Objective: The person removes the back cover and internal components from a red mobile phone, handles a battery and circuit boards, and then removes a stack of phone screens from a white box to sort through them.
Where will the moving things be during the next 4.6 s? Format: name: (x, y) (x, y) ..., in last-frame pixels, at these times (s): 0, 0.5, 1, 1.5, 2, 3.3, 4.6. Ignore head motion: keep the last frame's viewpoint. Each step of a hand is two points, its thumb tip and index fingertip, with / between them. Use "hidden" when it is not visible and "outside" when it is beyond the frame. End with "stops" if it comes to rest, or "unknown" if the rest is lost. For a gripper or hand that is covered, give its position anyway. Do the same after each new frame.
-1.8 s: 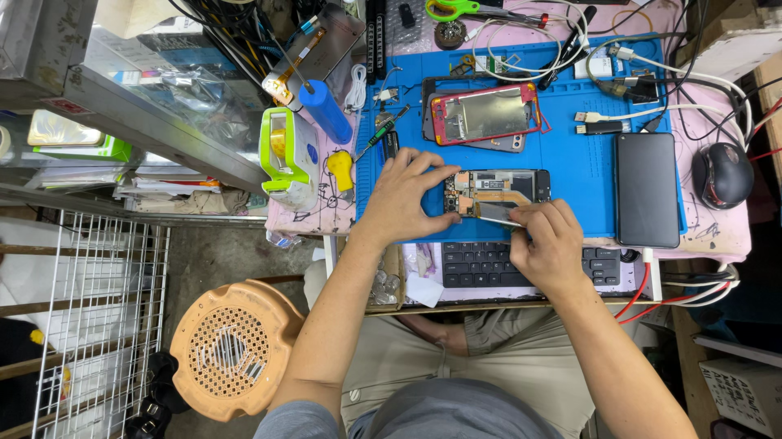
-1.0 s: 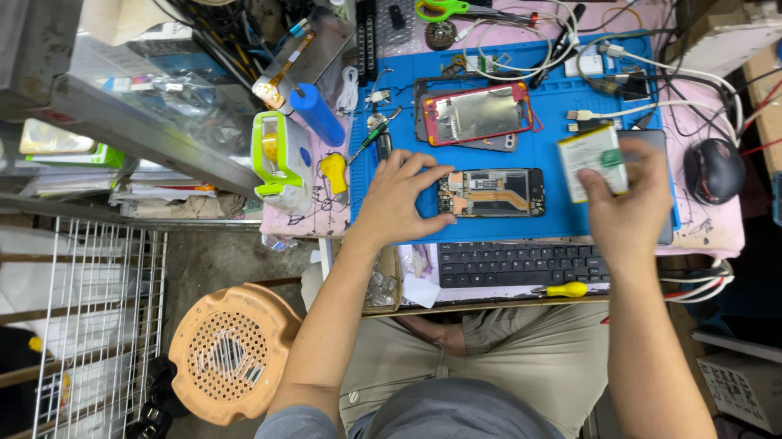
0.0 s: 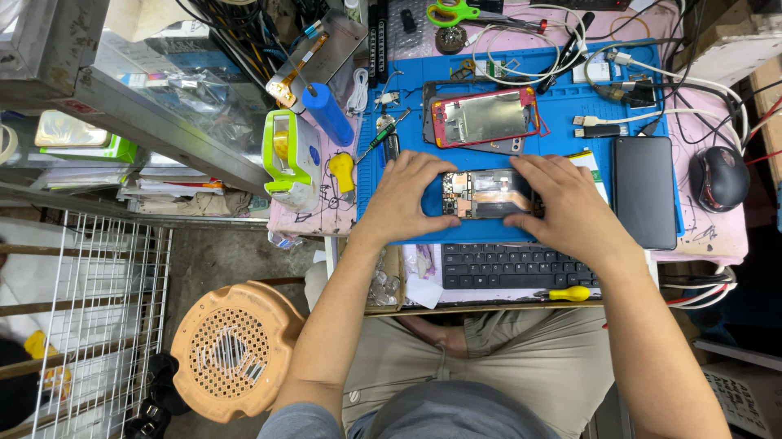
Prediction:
opened black phone chassis with orange flex cable: (494, 195) (502, 181) (500, 180) (503, 182) (501, 183) stops
phone motherboard with copper shields: (456, 195) (481, 149) (501, 140) (505, 146) (502, 145) stops
left hand: (456, 224)/(454, 171) (444, 199)/(438, 137) (484, 187)/(472, 132) (483, 193)/(474, 133) (487, 190)/(472, 128) (486, 184)/(468, 124) (487, 190)/(475, 128)
right hand: (510, 217)/(518, 162) (526, 191)/(524, 187) (512, 195)/(526, 188) (527, 190)/(531, 177) (525, 190)/(527, 176) (508, 165)/(514, 159) (511, 168)/(514, 164)

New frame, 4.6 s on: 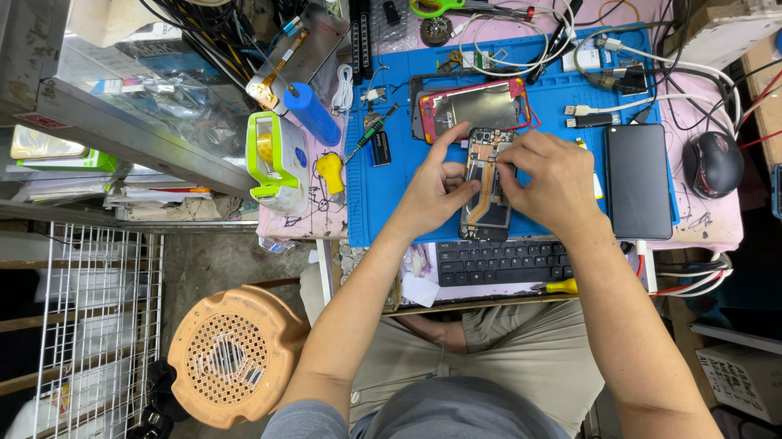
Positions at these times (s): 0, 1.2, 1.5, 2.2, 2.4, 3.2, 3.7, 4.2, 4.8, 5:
right hand: (502, 165)/(505, 161) (506, 171)/(513, 162) (503, 176)/(511, 173) (498, 168)/(503, 167) (499, 165)/(507, 160) (539, 159)/(546, 157) (535, 157)/(533, 143) (523, 160)/(529, 141) (500, 165)/(523, 146) (502, 168)/(531, 137)

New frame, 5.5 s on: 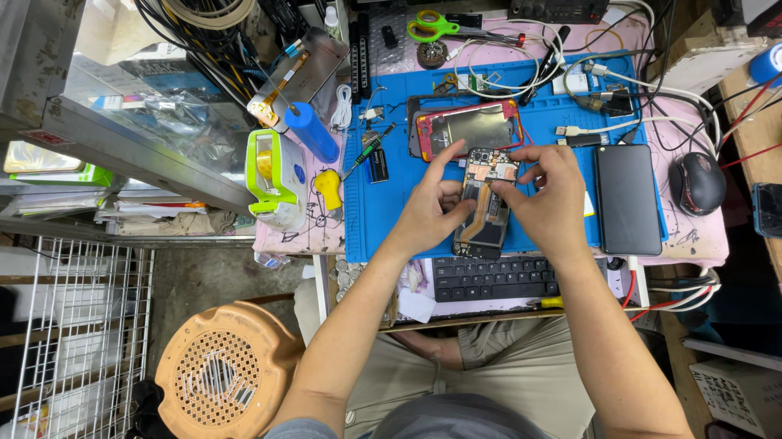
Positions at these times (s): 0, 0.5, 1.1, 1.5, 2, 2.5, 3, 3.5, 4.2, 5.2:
opened black phone chassis with orange flex cable: (485, 202) (485, 205) (484, 206) (483, 206) (481, 204) (481, 201) (472, 202) (473, 217) (474, 217) (468, 194)
phone motherboard with copper shields: (492, 166) (494, 166) (492, 168) (490, 167) (497, 163) (521, 189) (513, 148) (490, 153) (507, 161) (514, 186)
left hand: (473, 206)/(459, 141) (473, 207)/(459, 142) (473, 208)/(459, 142) (472, 207)/(460, 142) (470, 204)/(456, 140) (468, 201)/(451, 138) (465, 189)/(478, 185) (474, 200)/(477, 202) (478, 207)/(476, 210) (465, 187)/(466, 187)
right hand: (496, 187)/(516, 160) (490, 189)/(505, 160) (489, 186)/(504, 160) (500, 180)/(509, 162) (510, 172)/(510, 147) (542, 180)/(540, 188) (518, 170)/(536, 144) (494, 175)/(515, 153) (500, 170)/(508, 157) (525, 180)/(518, 164)

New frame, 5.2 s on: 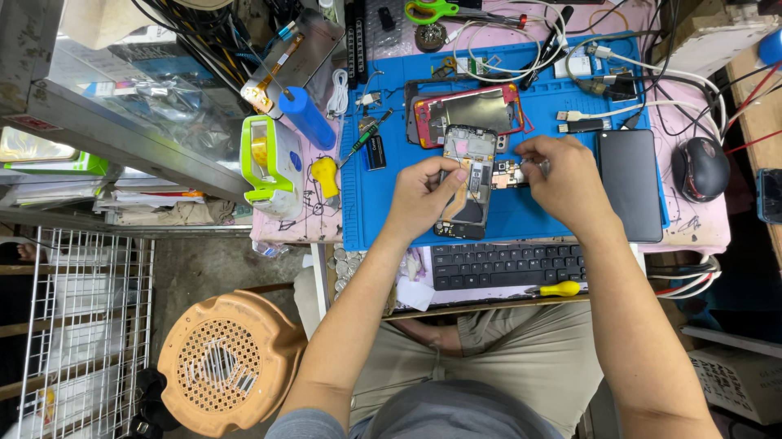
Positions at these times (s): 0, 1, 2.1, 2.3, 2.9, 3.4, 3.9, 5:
opened black phone chassis with orange flex cable: (467, 182) (467, 181) (496, 177) (494, 178) (492, 182) (491, 183) (492, 183) (499, 180)
phone motherboard with copper shields: (513, 173) (549, 162) (564, 170) stops
left hand: (464, 174)/(465, 175) (464, 173)/(466, 173) (451, 169)/(459, 159) (463, 174)/(463, 168) (464, 170)/(461, 173) (470, 171)/(462, 173) (474, 170)/(470, 175) (409, 143)/(415, 133)
right hand: (525, 167)/(518, 150) (552, 185)/(550, 137) (507, 170)/(518, 135) (505, 171)/(515, 137) (504, 171)/(516, 139) (504, 173)/(516, 141) (504, 173)/(515, 141) (515, 172)/(525, 141)

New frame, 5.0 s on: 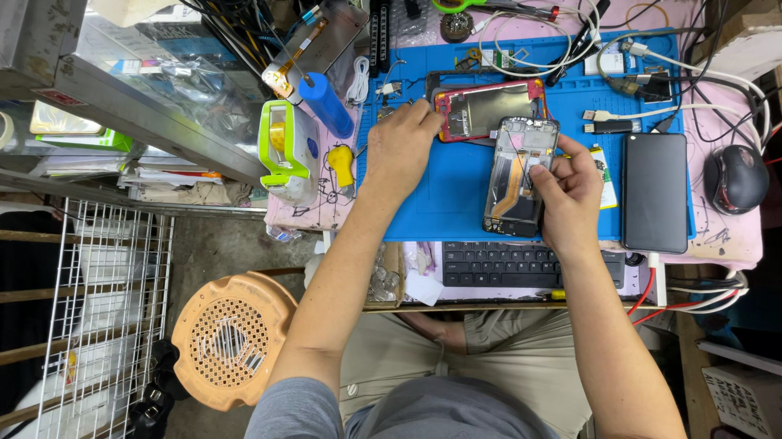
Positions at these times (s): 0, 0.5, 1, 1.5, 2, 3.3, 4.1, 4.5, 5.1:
opened black phone chassis with orange flex cable: (519, 177) (519, 176) (516, 180) (510, 201) (505, 189) (503, 176) stops
sliding keyboard drawer: (492, 298) (492, 298) (492, 298) (492, 298) (492, 298) (485, 289) (469, 254) (482, 247) (482, 247)
left hand: (429, 132)/(437, 122) (430, 132)/(437, 121) (435, 175)/(433, 175) (496, 267)/(492, 207) (494, 250)/(486, 195) (451, 296)/(465, 290) (442, 262)/(453, 251) (409, 311)/(412, 302) (439, 204)/(427, 181)
right hand: (537, 169)/(551, 137) (535, 167)/(549, 138) (533, 168)/(545, 136) (522, 190)/(544, 154) (513, 177)/(525, 143) (516, 294)/(514, 280) (503, 266)/(501, 250) (524, 328)/(519, 312) (545, 327)/(550, 303)

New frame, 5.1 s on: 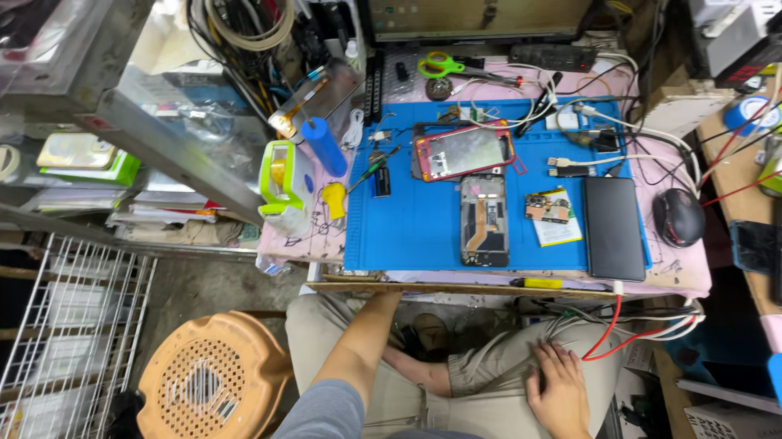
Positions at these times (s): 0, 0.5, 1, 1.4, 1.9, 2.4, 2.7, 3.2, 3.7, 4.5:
white cardboard box of phone screens: hidden hidden hidden (438, 308) (431, 353) (459, 348) (458, 346) (455, 350) (432, 396) (432, 413)
left hand: (427, 252)/(416, 231) (427, 252)/(415, 227) (429, 256)/(418, 226) (417, 315)/(422, 277) (419, 392)/(423, 322) (447, 388)/(449, 313) outside/(443, 424) outside/(446, 421) (423, 393)/(440, 340) (433, 403)/(459, 371)
right hand: (533, 370)/(536, 345) (536, 358)/(535, 336) (536, 356)/(535, 336) (510, 358)/(518, 325) (456, 396)/(456, 328) (494, 391)/(490, 314) (495, 394)/(505, 311) (493, 398)/(501, 312) (484, 420)/(461, 343) (627, 383)/(634, 314)

